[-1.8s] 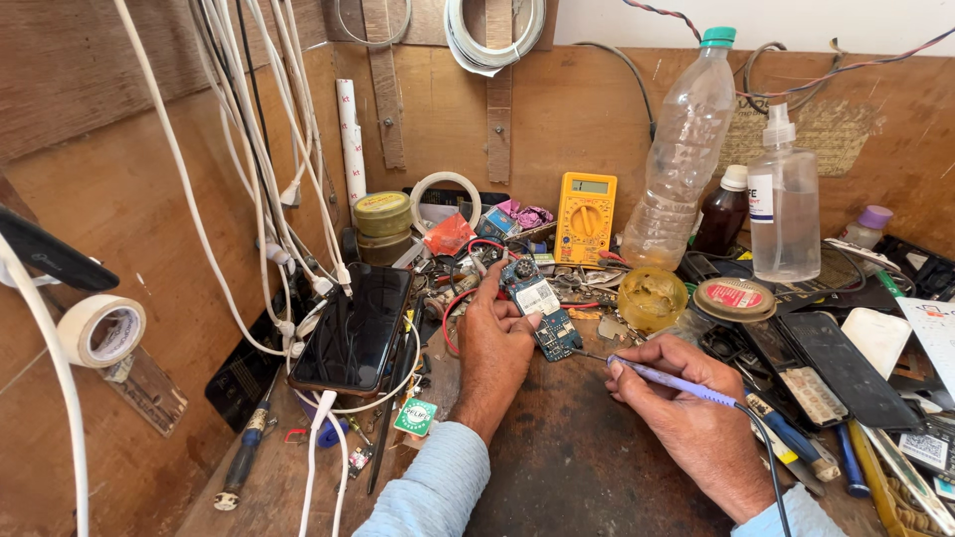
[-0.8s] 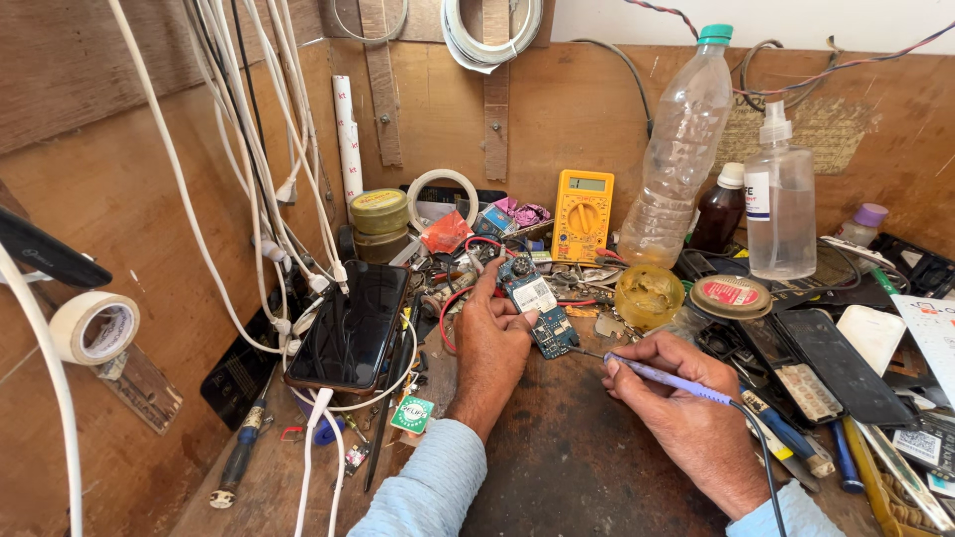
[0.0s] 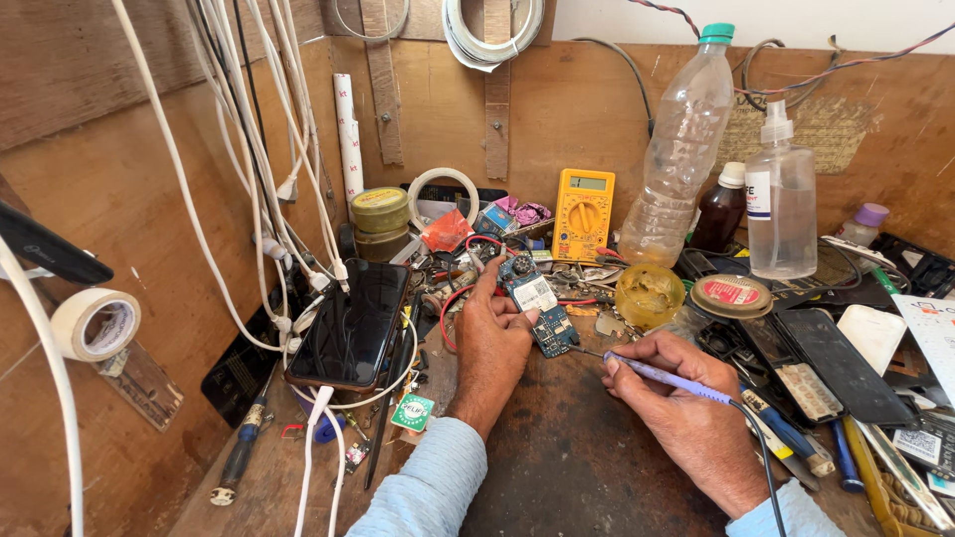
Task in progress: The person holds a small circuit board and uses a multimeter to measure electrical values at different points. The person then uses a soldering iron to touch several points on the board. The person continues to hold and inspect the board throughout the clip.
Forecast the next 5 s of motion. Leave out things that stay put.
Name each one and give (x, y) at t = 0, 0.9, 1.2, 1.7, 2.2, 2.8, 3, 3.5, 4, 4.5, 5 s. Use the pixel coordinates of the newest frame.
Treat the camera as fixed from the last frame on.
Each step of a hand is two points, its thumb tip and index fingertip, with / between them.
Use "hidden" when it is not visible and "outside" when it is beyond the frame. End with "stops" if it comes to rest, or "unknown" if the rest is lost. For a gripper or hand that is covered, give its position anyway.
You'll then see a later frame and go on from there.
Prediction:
purple soldering iron: (667, 377) (667, 379) (667, 380) (689, 372) (687, 377) (672, 383) (671, 384) (667, 384) (669, 385) (667, 384) (687, 378)
right hand: (614, 368)/(615, 361) (614, 370)/(616, 363) (613, 369)/(614, 363) (636, 354)/(633, 343) (632, 361)/(627, 353) (618, 371)/(618, 366) (616, 372)/(615, 366) (614, 371)/(614, 367) (615, 371)/(615, 366) (614, 371)/(614, 368) (636, 355)/(638, 341)

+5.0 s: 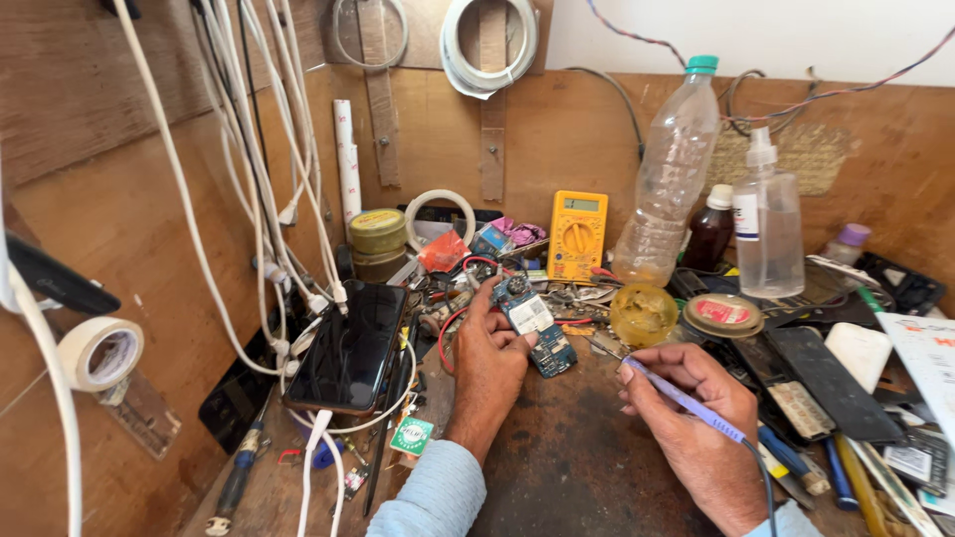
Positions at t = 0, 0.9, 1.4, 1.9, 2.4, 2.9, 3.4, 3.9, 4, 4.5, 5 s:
small blue circuit board: (534, 325) (523, 332) (516, 332) (521, 334) (526, 334) (535, 338) (549, 340) (552, 333) (552, 330) (540, 333) (537, 342)
purple soldering iron: (682, 398) outside outside outside outside hidden hidden hidden hidden hidden hidden
green and white toothbrush: hidden (711, 432) (711, 432) (711, 432) (711, 432) (711, 432) (711, 432) (711, 432) (711, 432) (711, 432) (666, 377)
left hand: (534, 338)/(500, 276) (515, 333)/(485, 295) (511, 328)/(474, 296) (514, 334)/(488, 287) (521, 335)/(494, 286) (525, 330)/(492, 298) (521, 325)/(505, 298) (523, 314)/(516, 286) (525, 314)/(519, 286) (520, 303)/(526, 297) (511, 300)/(534, 313)
right hand: (631, 375)/(633, 361) outside outside outside outside (583, 404)/(606, 324) (581, 377)/(586, 309) (575, 372)/(592, 314) (572, 372)/(591, 316) (661, 341)/(674, 327) (665, 413)/(673, 402)

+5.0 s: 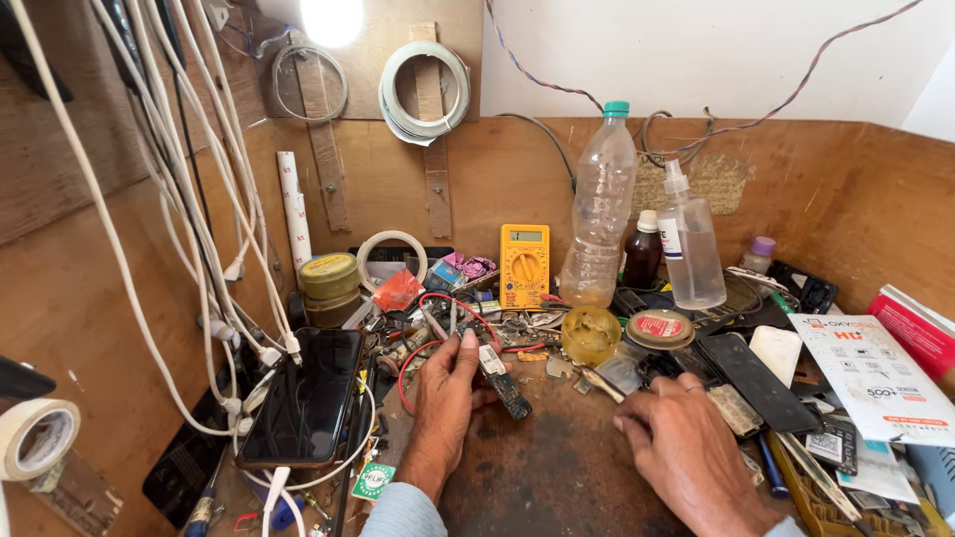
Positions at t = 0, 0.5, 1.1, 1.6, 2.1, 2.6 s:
green and white toothbrush: (615, 394) (590, 371) stops
small silver metal piece: (582, 386) (582, 386) (582, 386) (587, 389) (578, 417) (577, 424)
right hand: (619, 428)/(626, 417) (586, 403)/(586, 393) (609, 405)/(601, 391) (619, 404)/(598, 394) (605, 407)/(591, 396) (570, 428)/(588, 414)

